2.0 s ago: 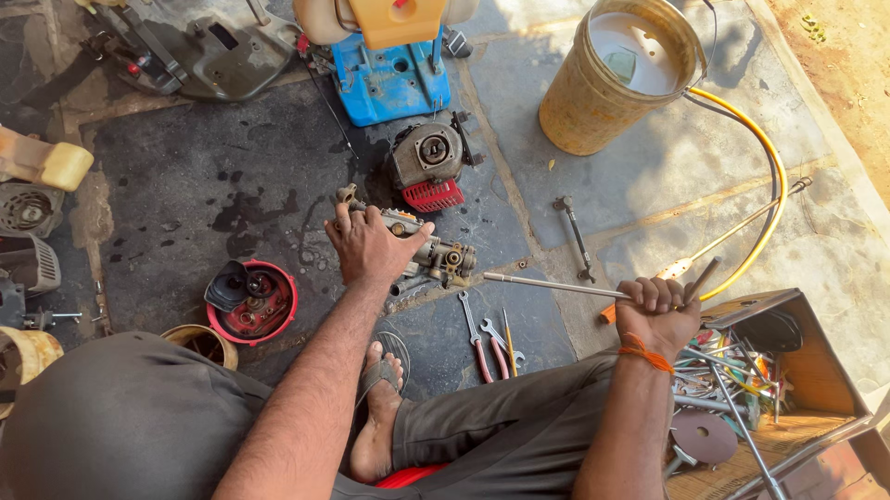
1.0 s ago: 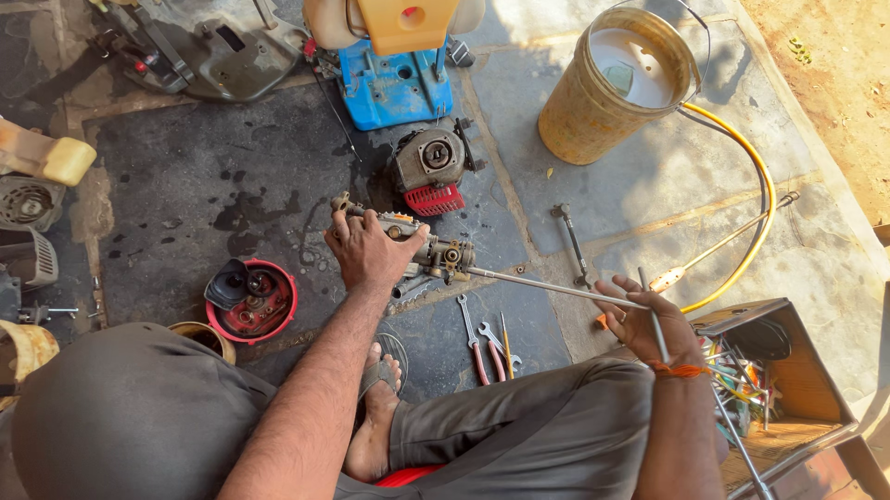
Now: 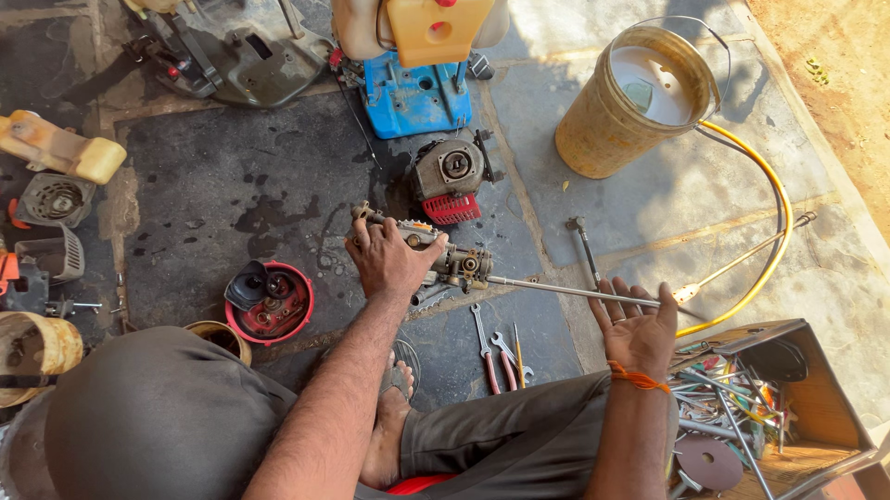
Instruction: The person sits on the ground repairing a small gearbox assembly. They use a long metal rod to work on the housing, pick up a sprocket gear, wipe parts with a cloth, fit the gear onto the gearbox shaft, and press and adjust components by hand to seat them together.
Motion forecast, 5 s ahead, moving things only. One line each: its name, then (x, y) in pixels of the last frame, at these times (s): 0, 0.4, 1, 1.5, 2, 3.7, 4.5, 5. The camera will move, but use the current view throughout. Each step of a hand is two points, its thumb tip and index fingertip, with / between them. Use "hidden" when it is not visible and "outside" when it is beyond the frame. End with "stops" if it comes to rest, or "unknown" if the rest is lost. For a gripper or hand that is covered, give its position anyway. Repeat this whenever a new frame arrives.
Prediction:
long metal T-handle socket wrench: (584, 293) (612, 286) (599, 279) (594, 273) (589, 272) (525, 339) (534, 350) (534, 350)
right hand: (665, 285)/(637, 286) (710, 292)/(700, 313) (690, 287)/(682, 293) (669, 274)/(646, 259) (647, 263)/(630, 244) (524, 329)/(533, 329) (494, 253)/(498, 261) (498, 254)/(500, 261)

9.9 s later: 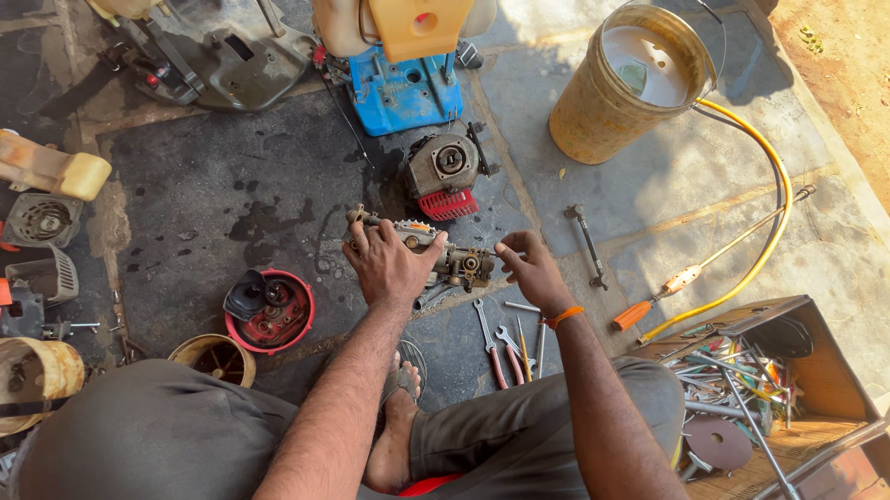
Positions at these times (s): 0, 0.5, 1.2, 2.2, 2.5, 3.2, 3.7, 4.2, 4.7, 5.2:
right hand: (497, 249)/(501, 248) (553, 262)/(549, 261) (489, 275)/(489, 281) (488, 273)/(487, 274) (486, 267)/(483, 281) (486, 271)/(489, 277) (487, 271)/(490, 276) (487, 268)/(487, 282) (491, 276)/(493, 275) (495, 281)/(494, 272)

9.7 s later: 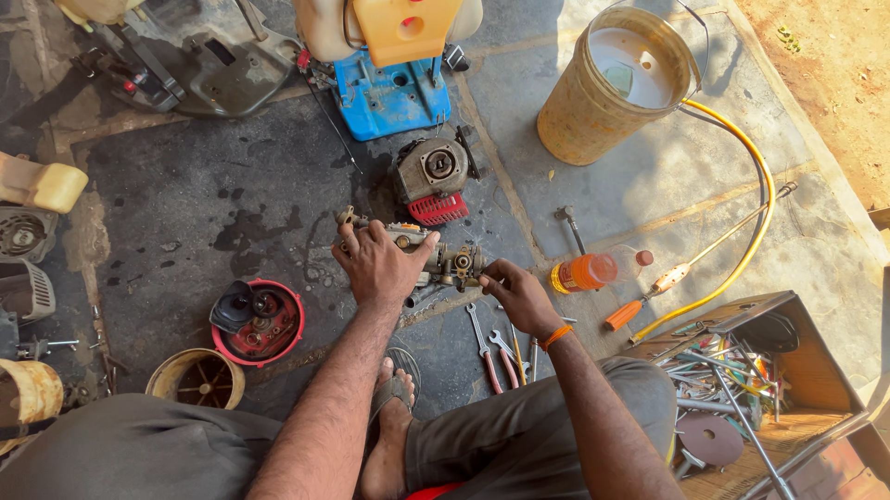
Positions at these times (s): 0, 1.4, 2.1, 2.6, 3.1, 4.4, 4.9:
left hand: (430, 239)/(373, 231) (432, 239)/(372, 230) (431, 240)/(373, 231) (432, 239)/(373, 230) (431, 240)/(374, 231) (369, 269)/(329, 271) (340, 302)/(364, 320)
right hand: (481, 278)/(486, 284) (481, 280)/(483, 287) (482, 276)/(483, 285) (485, 274)/(485, 287) (481, 277)/(486, 280) (479, 305)/(485, 311) (372, 342)/(368, 327)

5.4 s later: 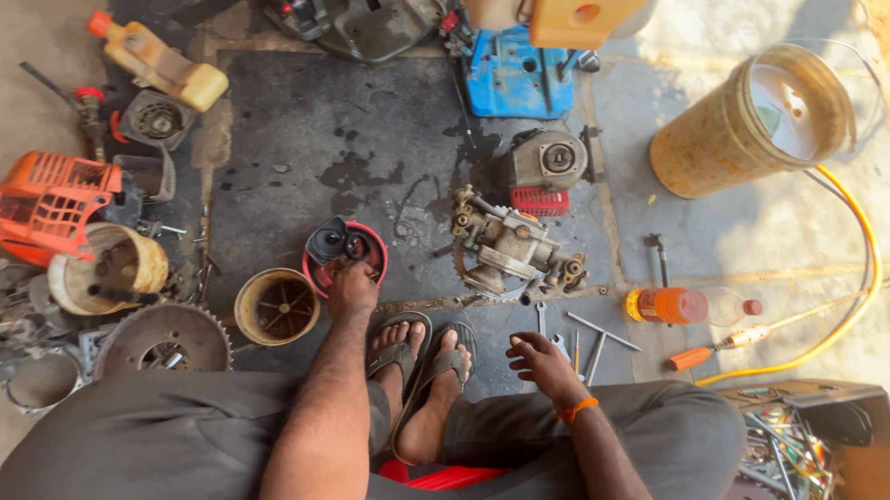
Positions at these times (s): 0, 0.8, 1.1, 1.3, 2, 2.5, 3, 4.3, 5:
grey metal gearbox pump assembly: (510, 246) (500, 246) (506, 235) (504, 239) (510, 232) (499, 218) (487, 207) (545, 242) (562, 273)
brass manifold with grey hoses: hidden hidden hidden hidden (542, 283) (532, 269) (535, 252) (636, 246) (637, 271)
left hand: (371, 265)/(373, 256) (438, 249)/(449, 274) (464, 242)/(465, 260) (462, 240)/(466, 264) (450, 234)/(453, 256) (442, 225)/(466, 231) (420, 212)/(454, 220) (513, 271)/(477, 251) (541, 291)/(512, 259)
right hand: (519, 338)/(512, 338) (566, 262)/(571, 252) (555, 256)/(555, 243) (555, 259)/(555, 247) (557, 257)/(545, 246) (565, 256)/(559, 237) (532, 213)/(528, 199) (634, 269)/(622, 271) (571, 255)/(531, 240)

